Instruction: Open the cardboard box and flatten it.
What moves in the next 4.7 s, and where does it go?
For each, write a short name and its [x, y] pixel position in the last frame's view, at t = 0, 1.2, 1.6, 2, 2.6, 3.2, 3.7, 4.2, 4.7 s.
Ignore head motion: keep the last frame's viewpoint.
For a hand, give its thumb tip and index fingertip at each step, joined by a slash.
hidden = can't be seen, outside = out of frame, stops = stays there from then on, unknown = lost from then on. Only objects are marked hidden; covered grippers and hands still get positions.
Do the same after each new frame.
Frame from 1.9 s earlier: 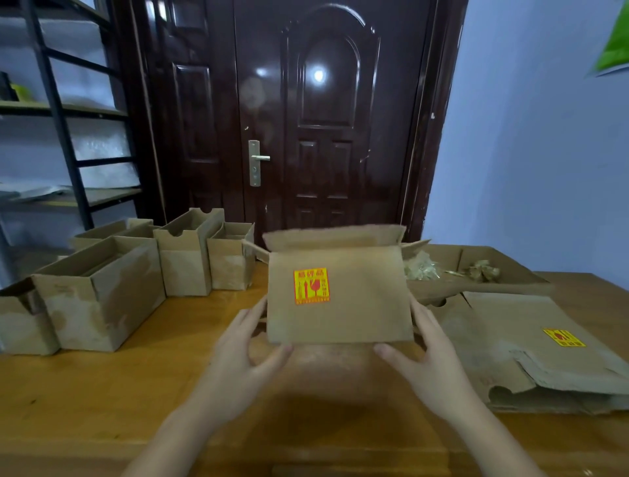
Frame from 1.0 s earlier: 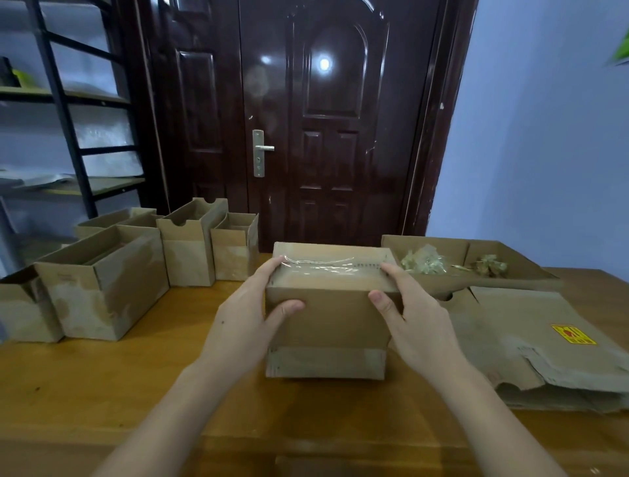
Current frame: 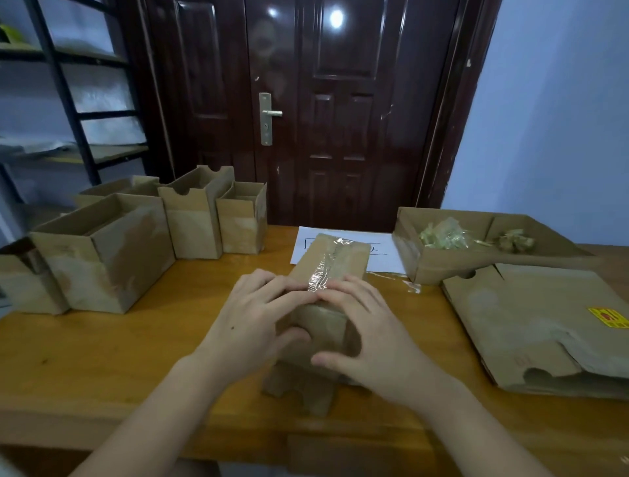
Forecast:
cardboard box with yellow fragile sticker: [324, 310] [349, 318] stops
strip of clear packing tape: [326, 268] [326, 268] [326, 268] [326, 268] [326, 268] [352, 286] [350, 293] stops
left hand: [308, 334]/[314, 290] [345, 361]/[339, 354] [347, 359]/[343, 360] [353, 362]/[345, 356] [344, 346]/[346, 345] [335, 329]/[344, 324] [334, 321]/[341, 314] [333, 321]/[341, 308] [327, 308]/[337, 296]
right hand: [312, 352]/[315, 291] [361, 355]/[357, 304] [360, 357]/[357, 302] [350, 362]/[352, 361] [364, 354]/[358, 345] [365, 341]/[354, 329] [361, 331]/[353, 324] [356, 331]/[349, 311] [355, 315]/[354, 303]

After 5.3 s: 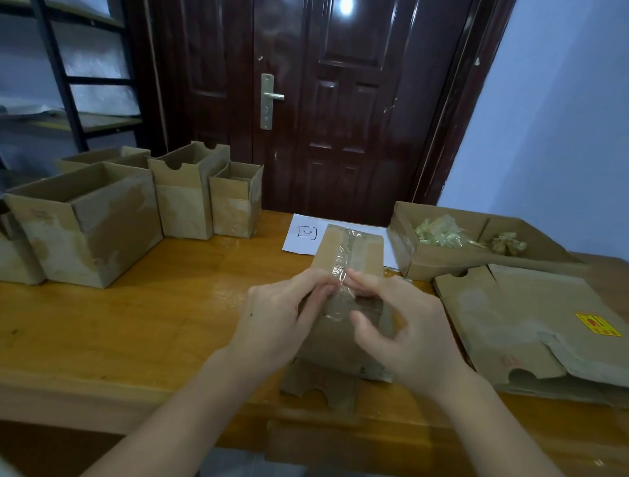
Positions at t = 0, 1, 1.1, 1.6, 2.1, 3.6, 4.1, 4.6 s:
cardboard box with yellow fragile sticker: [341, 307] [348, 308] [350, 308] [367, 324] stops
strip of clear packing tape: [343, 273] [351, 269] [352, 267] [377, 261] [374, 262] [359, 272] [388, 264] [388, 263]
left hand: [331, 285]/[338, 274] [337, 292]/[341, 276] [337, 294]/[340, 275] [364, 324]/[322, 246] [365, 327]/[331, 255] [367, 324]/[360, 257] [368, 324]/[362, 263] [366, 327]/[361, 268]
right hand: [352, 308]/[349, 270] [349, 292]/[347, 270] [346, 294]/[344, 287] [348, 273]/[350, 279] [350, 266]/[358, 277] [357, 268]/[364, 278] [387, 260]/[387, 264] [387, 261]/[394, 272]

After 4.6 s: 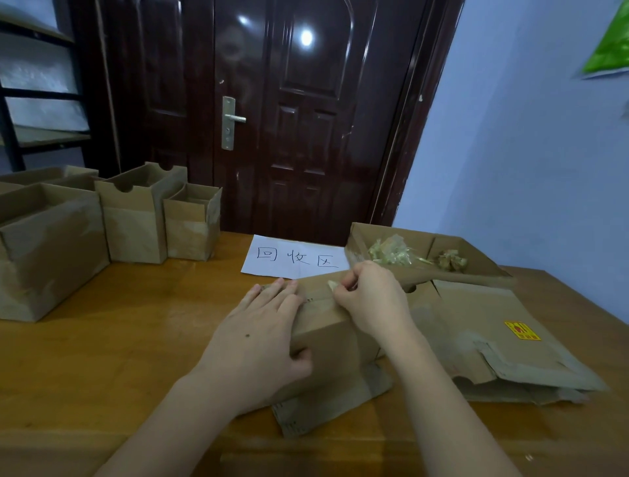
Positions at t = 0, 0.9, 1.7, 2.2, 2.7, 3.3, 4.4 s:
cardboard box with yellow fragile sticker: [324, 344] [306, 337] [303, 330] [301, 331] [298, 329] [296, 328] [294, 335]
strip of clear packing tape: [341, 283] [369, 274] [366, 286] [364, 288] [362, 295] [389, 243] hidden
left hand: [319, 347]/[314, 290] [325, 338]/[324, 279] [352, 329]/[334, 282] [351, 329]/[334, 282] [349, 330]/[332, 281] [350, 329]/[333, 280] [316, 321]/[304, 279]
right hand: [339, 282]/[346, 292] [379, 272]/[383, 276] [372, 288]/[359, 282] [366, 298]/[362, 290] [361, 313]/[363, 303] [402, 244]/[396, 238] [321, 310]/[325, 270]

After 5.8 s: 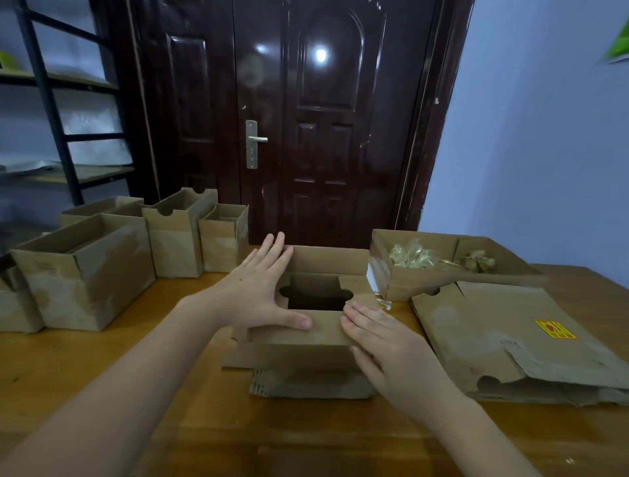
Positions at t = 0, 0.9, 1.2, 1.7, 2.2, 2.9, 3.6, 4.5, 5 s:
cardboard box with yellow fragile sticker: [313, 325] [320, 335] [317, 336] [318, 332] [322, 338] [323, 330] [331, 335] [318, 342] [327, 335]
left hand: [311, 318]/[292, 241] [318, 333]/[309, 331] [270, 292]/[277, 292] [317, 298]/[297, 272] [325, 307]/[304, 268] [335, 333]/[317, 274] [354, 389]/[396, 352] [309, 294]/[278, 290] [304, 280]/[277, 268]
right hand: [351, 349]/[340, 318] [324, 349]/[330, 281] [328, 351]/[332, 283] [321, 350]/[323, 293] [336, 355]/[345, 317] [371, 319]/[381, 280] [371, 278]/[396, 291] [377, 310]/[380, 274] [368, 304]/[368, 296]

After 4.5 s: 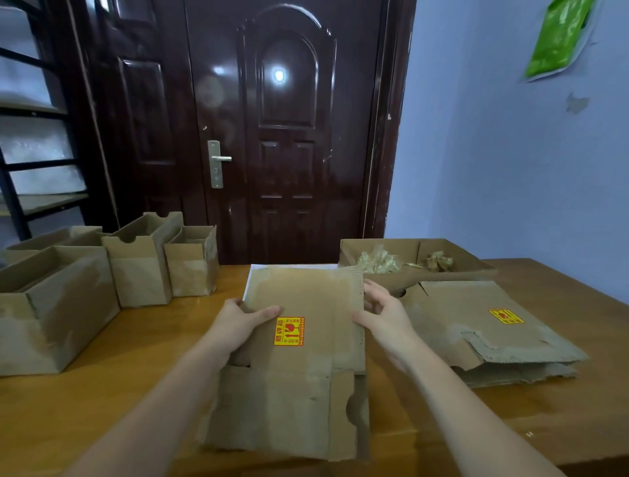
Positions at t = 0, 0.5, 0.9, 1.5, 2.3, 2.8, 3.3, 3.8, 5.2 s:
cardboard box with yellow fragile sticker: [295, 354] [304, 339] [295, 355] [299, 367] [285, 352] [288, 353] [388, 313] [490, 324] [473, 332]
left hand: [283, 307]/[252, 307] [277, 294]/[249, 286] [275, 335]/[258, 301] [318, 373]/[278, 336] [282, 351]/[262, 325] [264, 365]/[240, 328] [332, 297]/[308, 270] [445, 333]/[413, 305] [457, 344]/[440, 325]
right hand: [349, 316]/[348, 281] [340, 311]/[340, 304] [334, 335]/[346, 304] [325, 346]/[323, 332] [303, 364]/[312, 321] [302, 367]/[321, 327] [384, 294]/[394, 275] [486, 318]/[490, 312] [464, 325]/[472, 316]

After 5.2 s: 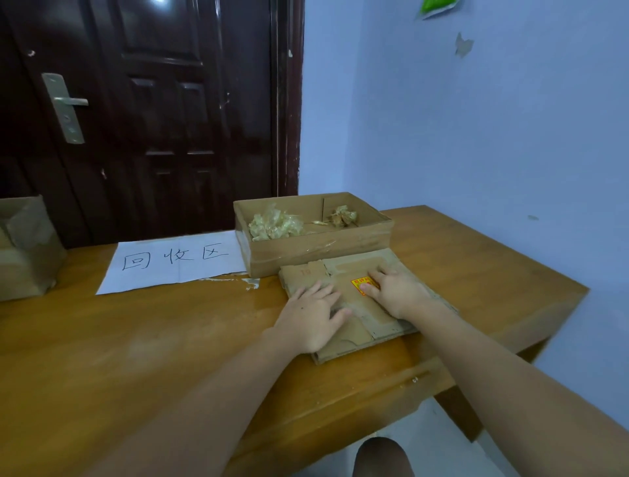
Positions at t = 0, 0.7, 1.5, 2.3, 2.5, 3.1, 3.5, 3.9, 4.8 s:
cardboard box with yellow fragile sticker: [359, 298] [213, 369] stops
plain open cardboard box with tape marks: outside outside outside outside outside [32, 348] [60, 358] [67, 356] [102, 323]
left hand: [351, 307]/[338, 287] [92, 299]/[80, 258] outside outside outside [87, 369]/[51, 318] [90, 327]/[64, 262] [88, 334]/[56, 278] [57, 343]/[2, 279]
right hand: [362, 283]/[370, 271] [97, 283]/[95, 248] outside [37, 317]/[35, 303] [63, 301]/[85, 287] [69, 359]/[106, 266] [148, 359]/[128, 273] [100, 360]/[136, 262] [188, 296]/[218, 241]

